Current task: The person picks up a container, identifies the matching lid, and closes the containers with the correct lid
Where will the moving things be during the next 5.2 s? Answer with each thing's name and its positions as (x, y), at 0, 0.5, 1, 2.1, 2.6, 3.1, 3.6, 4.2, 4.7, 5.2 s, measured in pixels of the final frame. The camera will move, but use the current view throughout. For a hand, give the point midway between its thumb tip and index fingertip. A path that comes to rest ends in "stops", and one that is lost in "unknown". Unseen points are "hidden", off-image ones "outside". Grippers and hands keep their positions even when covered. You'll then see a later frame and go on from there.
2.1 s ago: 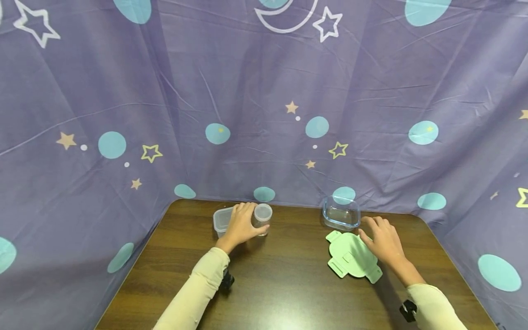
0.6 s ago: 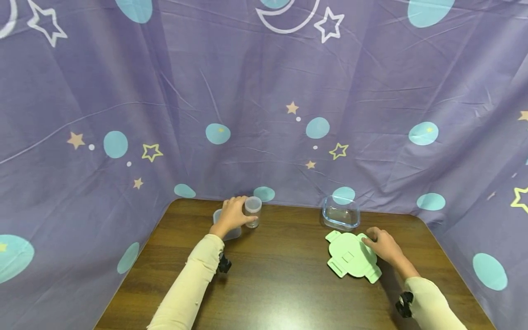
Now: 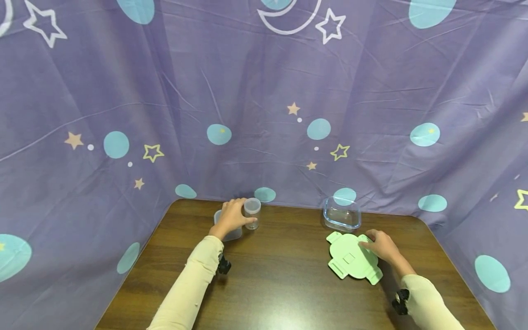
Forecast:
left hand: (247, 211) (247, 211) (246, 210) (251, 191) (281, 198) (297, 208) (306, 214) (315, 212) (321, 214) (320, 217)

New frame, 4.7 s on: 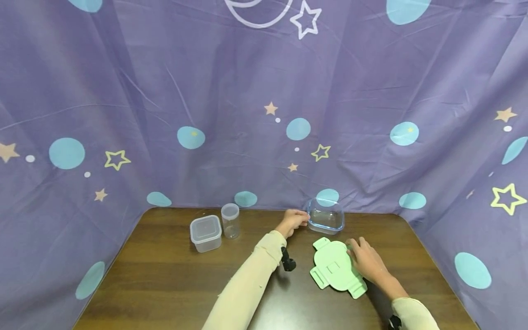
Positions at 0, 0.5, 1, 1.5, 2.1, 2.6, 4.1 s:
square glass container: (326, 216) (324, 217) (311, 219) (293, 228) (281, 237) (279, 243) (281, 245)
left hand: (304, 217) (303, 220) (289, 225) (270, 234) (258, 245) (255, 249) (257, 241)

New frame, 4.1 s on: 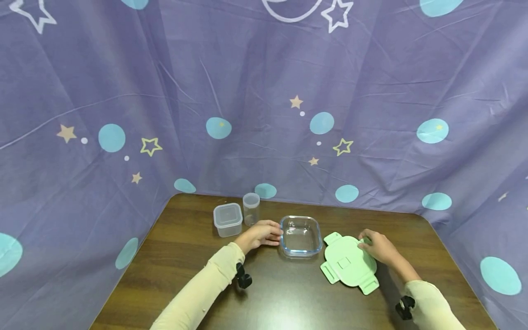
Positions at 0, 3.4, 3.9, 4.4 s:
light green lid with four flaps: (350, 261) hidden (335, 232) (321, 230)

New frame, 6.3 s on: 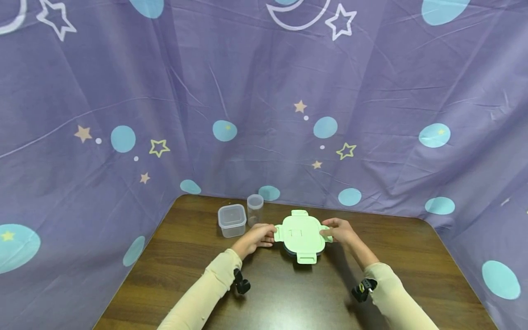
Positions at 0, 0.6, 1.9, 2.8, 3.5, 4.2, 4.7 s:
left hand: (270, 232) (273, 230) (279, 234) (280, 234) (281, 234) (280, 233) (276, 230)
right hand: (315, 229) (314, 231) (314, 231) (310, 229) (295, 246) stops

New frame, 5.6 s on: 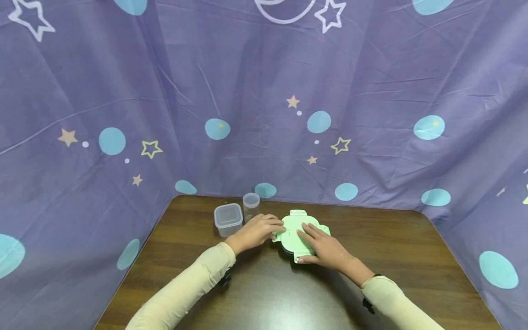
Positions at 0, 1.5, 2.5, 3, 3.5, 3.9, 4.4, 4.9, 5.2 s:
left hand: (275, 234) (285, 246) (286, 245) (287, 246) (287, 245) stops

